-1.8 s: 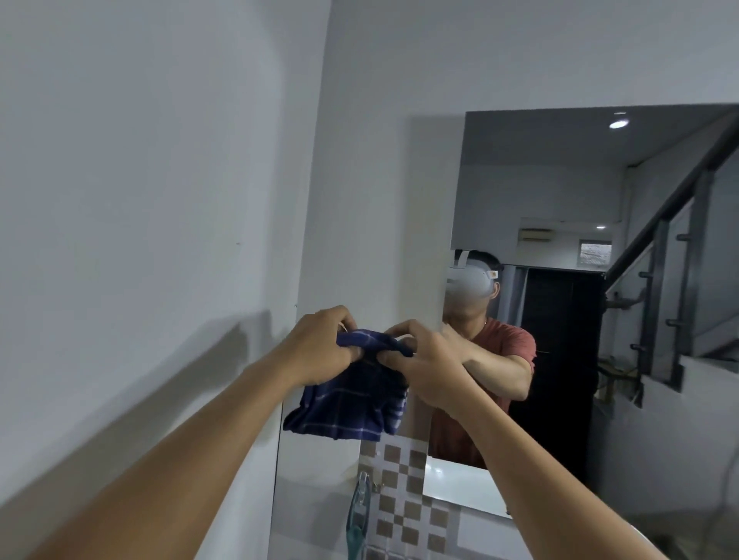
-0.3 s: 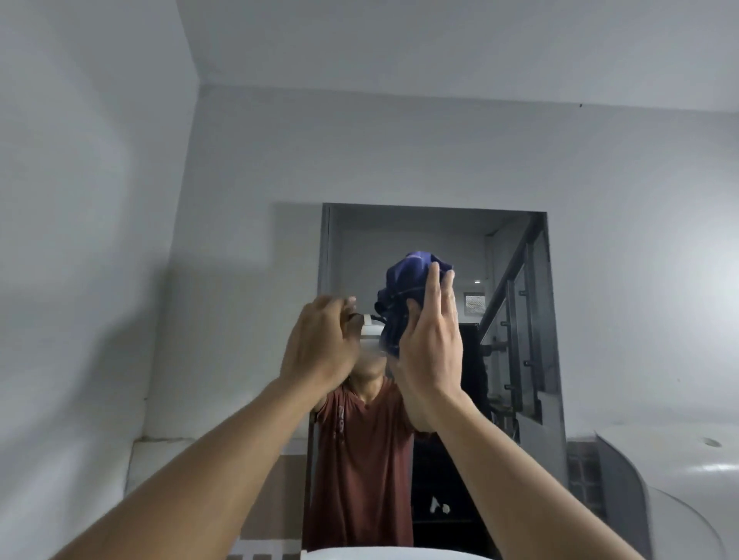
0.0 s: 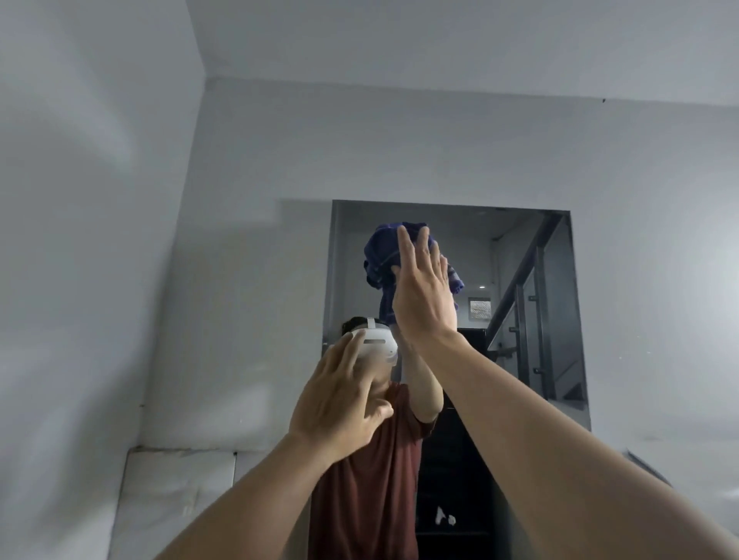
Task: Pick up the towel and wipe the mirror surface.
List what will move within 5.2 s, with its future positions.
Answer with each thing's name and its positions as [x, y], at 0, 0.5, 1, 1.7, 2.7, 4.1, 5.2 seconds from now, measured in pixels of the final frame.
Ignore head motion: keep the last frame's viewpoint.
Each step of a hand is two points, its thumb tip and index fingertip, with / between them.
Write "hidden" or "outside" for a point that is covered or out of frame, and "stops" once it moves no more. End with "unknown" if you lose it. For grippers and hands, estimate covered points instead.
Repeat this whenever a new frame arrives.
blue plaid towel: [401, 266] [362, 256] [412, 238] [510, 243] [514, 302] [388, 358] [518, 324]
left hand: [393, 405]/[378, 342] [393, 405]/[379, 343] [390, 409]/[376, 347] [387, 413]/[376, 345] [384, 471]/[373, 406] [360, 543]/[354, 456] [395, 428]/[384, 375]
right hand: [407, 275]/[408, 227] [329, 267]/[344, 225] [384, 239]/[401, 206] [485, 237]/[503, 208] [484, 292]/[506, 263] [364, 378]/[361, 332] [491, 322]/[508, 288]

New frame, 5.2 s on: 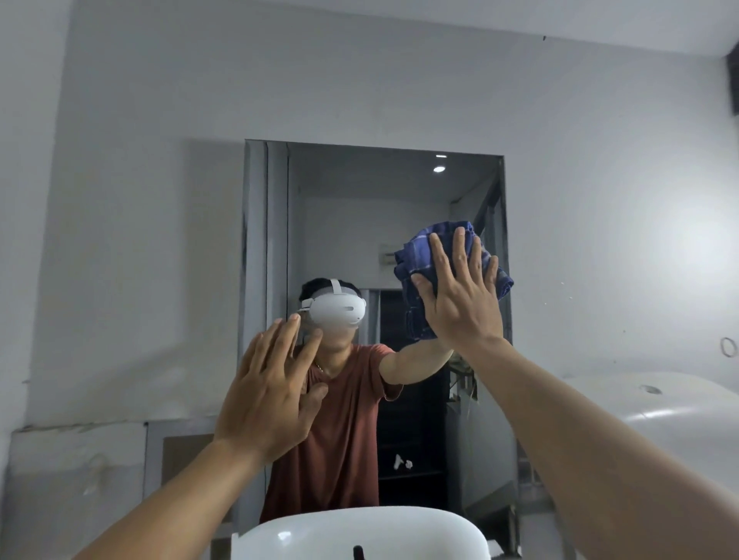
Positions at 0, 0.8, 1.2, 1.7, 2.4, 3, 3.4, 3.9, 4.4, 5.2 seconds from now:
blue plaid towel: [448, 274] [464, 336] [391, 331] [280, 373] [385, 386] [473, 364] [471, 425] [412, 429] [308, 432] [368, 471]
left hand: [321, 385]/[310, 332] [306, 316]/[302, 271] [296, 273]/[298, 230] [287, 266]/[291, 225] [308, 357]/[306, 306] [311, 366]/[307, 308] [306, 359]/[304, 305] [297, 349]/[301, 303] [290, 355]/[297, 312] [293, 407]/[295, 358]
right hand: [420, 272]/[439, 238] [437, 325]/[459, 298] [356, 336]/[379, 297] [252, 391]/[253, 347] [355, 403]/[359, 357] [448, 365]/[464, 326] [444, 429]/[466, 387] [373, 434]/[398, 389] [274, 453]/[285, 402] [339, 494]/[337, 445]

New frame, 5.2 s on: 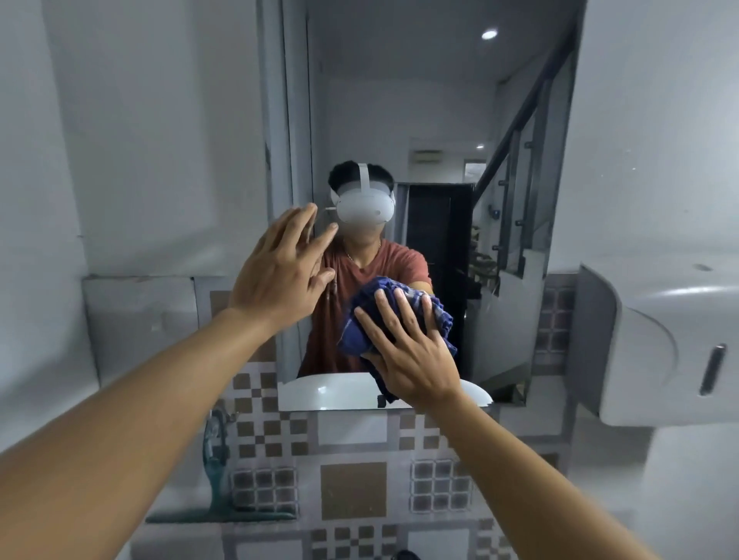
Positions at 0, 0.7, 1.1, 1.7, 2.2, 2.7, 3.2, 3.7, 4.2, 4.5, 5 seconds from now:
blue plaid towel: [395, 329] [496, 325] [489, 375] [368, 344] [323, 381] [409, 360] [495, 375] [444, 398] [354, 390] [319, 397] [312, 468]
left hand: [325, 269]/[325, 223] [328, 272]/[327, 226] [321, 274]/[323, 226] [315, 279]/[317, 239] [310, 282]/[317, 242] [307, 305]/[319, 268] [318, 311]/[318, 268] [316, 302]/[318, 261] [317, 304]/[317, 256] [316, 305]/[316, 258] [279, 340]/[291, 308]
right hand: [368, 346]/[366, 307] [471, 328]/[490, 294] [470, 374]/[492, 340] [343, 362]/[345, 320] [313, 407]/[288, 379] [388, 378]/[386, 337] [468, 377]/[493, 340] [425, 418]/[418, 378] [345, 409]/[317, 384] [310, 422]/[283, 400] [292, 437]/[289, 421]

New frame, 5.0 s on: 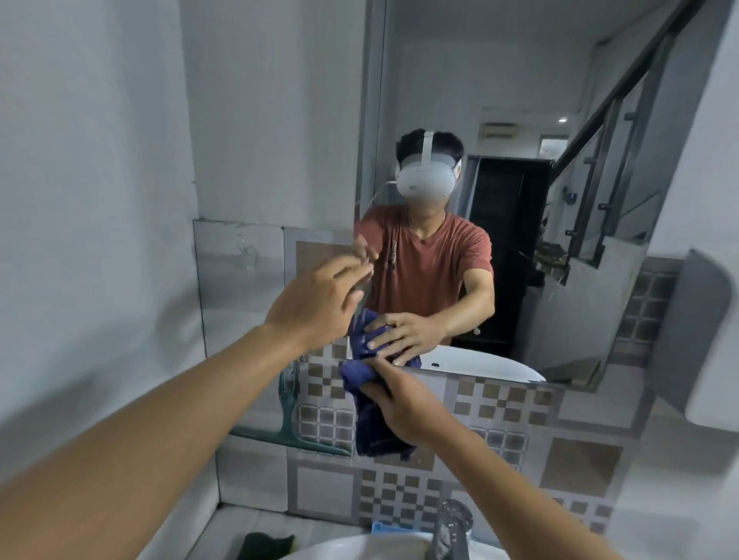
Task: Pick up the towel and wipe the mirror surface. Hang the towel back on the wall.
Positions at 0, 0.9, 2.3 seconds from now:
blue plaid towel: [376, 410] [281, 343] [246, 249]
left hand: [357, 291]/[370, 263] [277, 274]/[277, 269] [207, 209]/[226, 205]
right hand: [361, 380]/[357, 366] [316, 307]/[314, 258] [262, 213]/[251, 209]

